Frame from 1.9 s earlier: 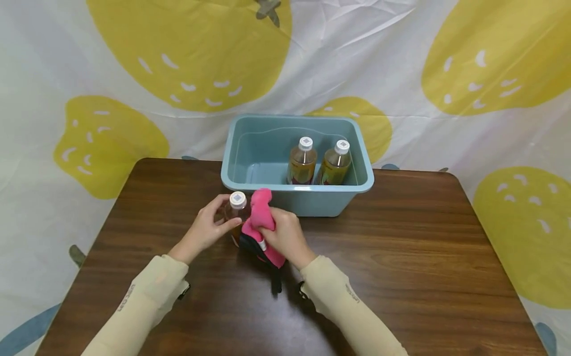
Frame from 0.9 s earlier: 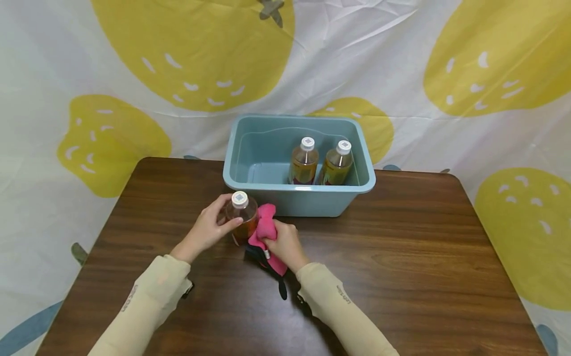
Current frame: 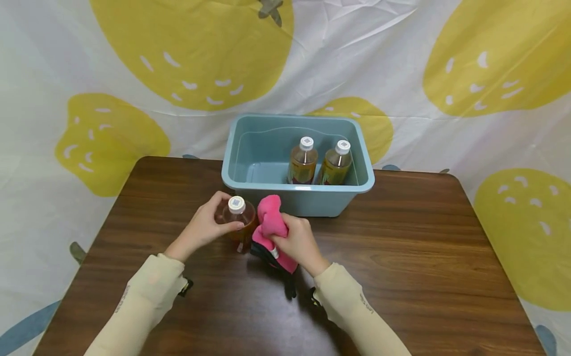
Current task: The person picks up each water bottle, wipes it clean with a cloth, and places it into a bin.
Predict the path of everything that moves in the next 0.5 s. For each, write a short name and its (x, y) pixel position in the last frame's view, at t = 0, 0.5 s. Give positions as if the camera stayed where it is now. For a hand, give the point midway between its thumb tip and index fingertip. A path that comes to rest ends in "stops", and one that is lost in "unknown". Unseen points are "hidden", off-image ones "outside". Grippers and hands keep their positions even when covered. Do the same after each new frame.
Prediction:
pink and black cloth: (271, 238) (260, 219)
right hand: (275, 228) (262, 209)

